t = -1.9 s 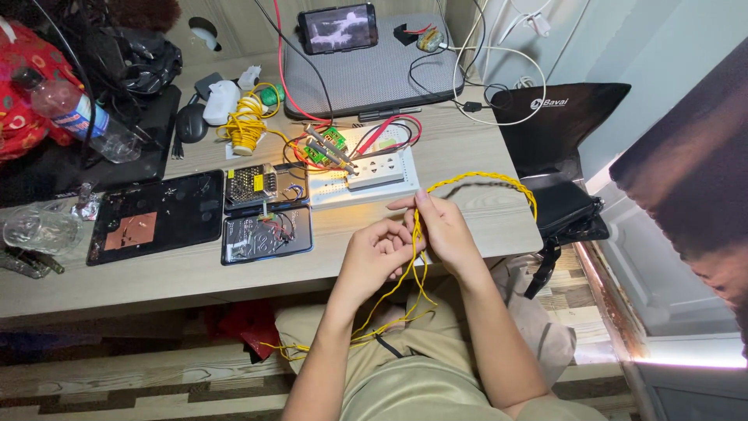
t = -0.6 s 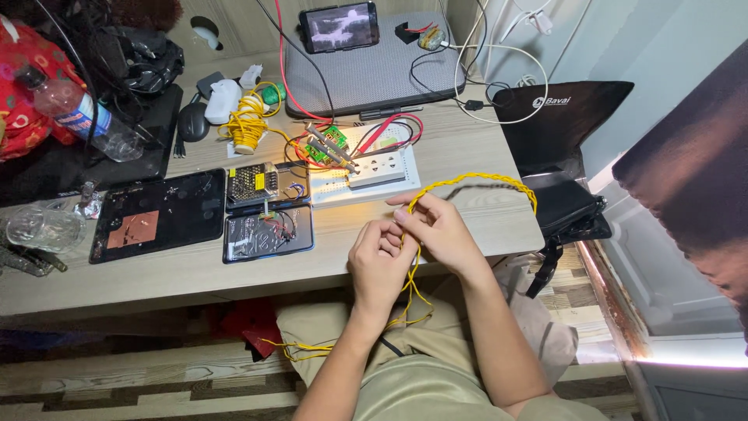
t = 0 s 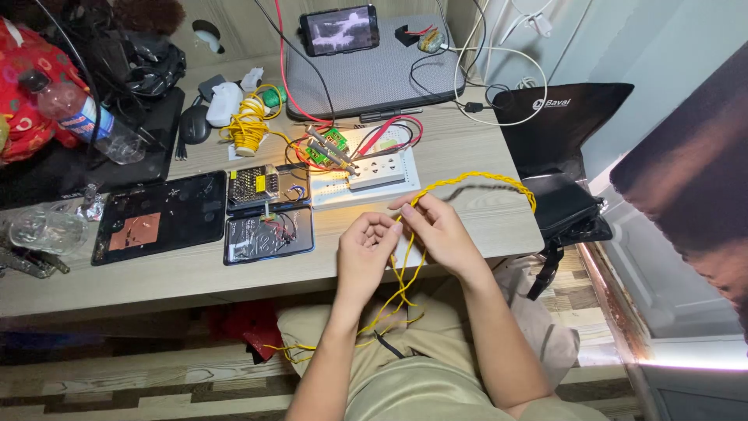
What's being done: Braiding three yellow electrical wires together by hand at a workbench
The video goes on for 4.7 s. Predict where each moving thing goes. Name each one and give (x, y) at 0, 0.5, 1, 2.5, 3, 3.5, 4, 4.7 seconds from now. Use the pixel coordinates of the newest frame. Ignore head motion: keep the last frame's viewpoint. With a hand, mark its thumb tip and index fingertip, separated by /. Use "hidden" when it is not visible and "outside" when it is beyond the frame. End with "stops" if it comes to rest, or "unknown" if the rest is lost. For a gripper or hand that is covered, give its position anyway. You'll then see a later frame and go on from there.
left hand: (396, 225)/(395, 224) (392, 219)/(392, 215) (390, 221)/(399, 216) (387, 225)/(396, 219) (382, 224)/(385, 218) (389, 223)/(382, 229) (389, 231)/(386, 233) (397, 228)/(400, 238)
right hand: (404, 206)/(391, 202) (403, 205)/(404, 214) (407, 200)/(406, 214) (406, 212)/(406, 221) (400, 217)/(403, 223) (402, 211)/(400, 216) (399, 211)/(399, 218) (397, 217)/(398, 225)

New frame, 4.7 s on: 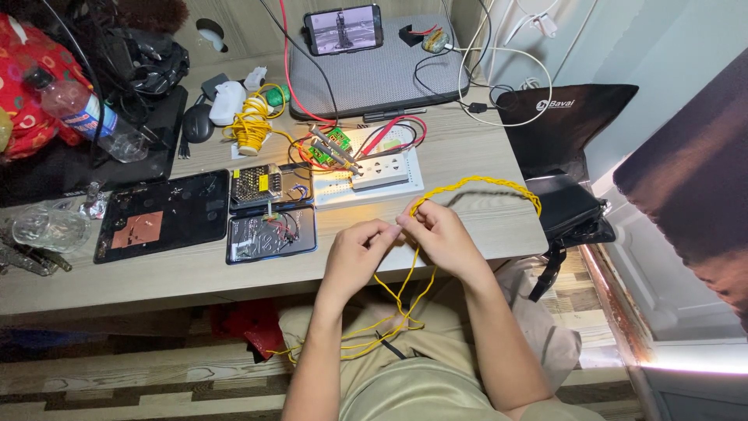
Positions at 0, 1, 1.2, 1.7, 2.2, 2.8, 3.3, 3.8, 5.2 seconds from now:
partly braided yellow wires: (415, 206) (419, 204) (419, 205) (418, 204) (417, 205) (425, 203) (429, 200) (436, 198) (431, 202)
left hand: (401, 228)/(403, 238) (396, 231)/(404, 230) (395, 231)/(404, 229) (398, 230)/(402, 229) (394, 228)/(397, 230) (396, 239)/(409, 256) (403, 241)/(415, 231) (361, 331)/(370, 354) (243, 349)/(236, 350)
right hand: (401, 217)/(401, 225) (410, 213)/(411, 226) (410, 212)/(412, 226) (407, 212)/(408, 224) (402, 214)/(404, 222) (414, 203)/(413, 215) (419, 199)/(417, 211) (422, 200)/(425, 212) (439, 185)/(410, 195)

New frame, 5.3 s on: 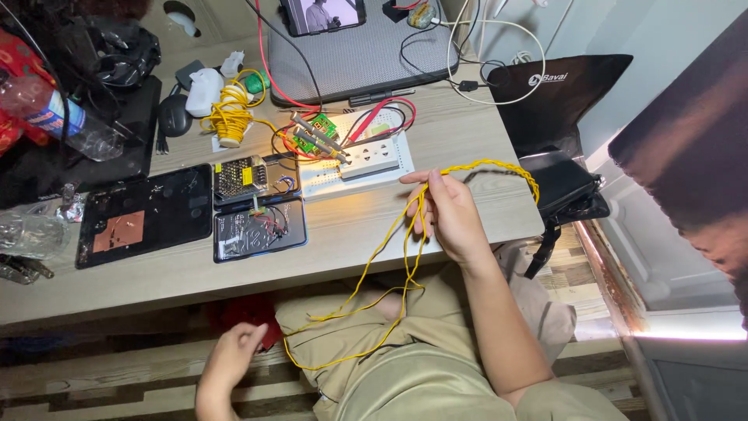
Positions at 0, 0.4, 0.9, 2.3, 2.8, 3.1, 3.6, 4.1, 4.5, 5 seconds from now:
partly braided yellow wires: (424, 188) (425, 188) (423, 191) (416, 187) (417, 187) (420, 186) (413, 185) (410, 185) (408, 186) (403, 192)
left hand: (266, 327)/(265, 337) (407, 273)/(408, 269) (421, 231)/(411, 212) (386, 198)/(380, 193) (392, 204)/(396, 196) (394, 205)/(402, 201) (378, 197)/(387, 191) (336, 187)/(353, 176) (398, 230)/(386, 226) (391, 215)/(385, 205)
right hand: (432, 169)/(402, 181) (431, 171)/(401, 182) (427, 175)/(404, 181) (403, 189)/(402, 217) (405, 188)/(404, 217) (408, 189)/(405, 217) (421, 173)/(402, 198) (407, 190)/(396, 186) (405, 191)/(395, 188) (399, 201)/(389, 195)

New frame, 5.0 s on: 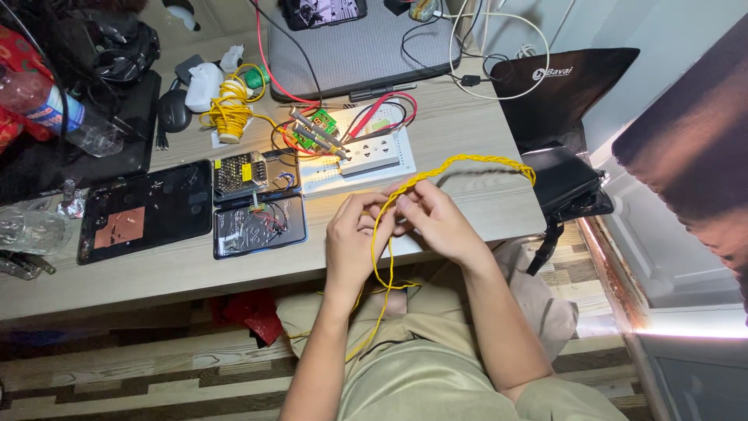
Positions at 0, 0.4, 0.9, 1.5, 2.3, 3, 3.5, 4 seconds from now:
right hand: (399, 198)/(389, 192) (396, 198)/(390, 198) (390, 202)/(388, 206) (399, 197)/(392, 201) (399, 198)/(393, 199) (401, 192)/(404, 196) stops

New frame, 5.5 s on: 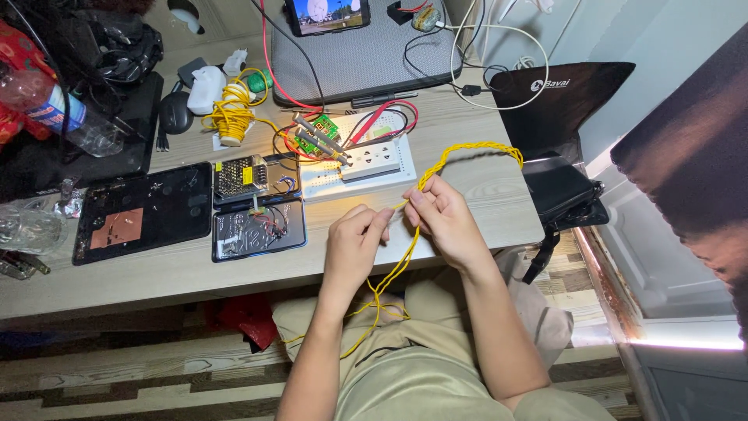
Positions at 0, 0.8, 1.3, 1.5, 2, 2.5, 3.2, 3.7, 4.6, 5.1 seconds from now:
left hand: (391, 209)/(388, 236) (360, 318)/(360, 346) (192, 384)/(197, 398) (187, 348)/(197, 348) (320, 292)/(319, 302) (411, 230)/(411, 204) (399, 208)/(399, 203) (397, 207)/(397, 213) (405, 210)/(416, 212) (394, 205)/(404, 195)
right hand: (412, 190)/(407, 197) (425, 185)/(419, 195) (439, 175)/(427, 179) (423, 185)/(414, 189) (436, 179)/(416, 195) (432, 179)/(412, 193) (407, 196)/(407, 208) (404, 198)/(409, 208) (414, 189)/(419, 202) (416, 189)/(412, 197)

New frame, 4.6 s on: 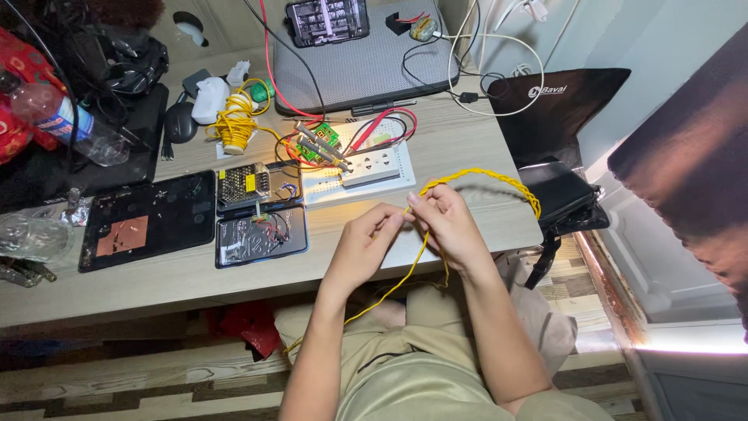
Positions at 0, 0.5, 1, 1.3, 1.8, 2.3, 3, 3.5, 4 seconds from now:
left hand: (403, 215)/(414, 216) (392, 210)/(402, 200) (401, 221)/(408, 210) (394, 216)/(396, 208) (393, 215)/(400, 206) (386, 210)/(399, 209) (389, 213)/(399, 210) (396, 233)/(401, 220) (405, 243)/(414, 229)

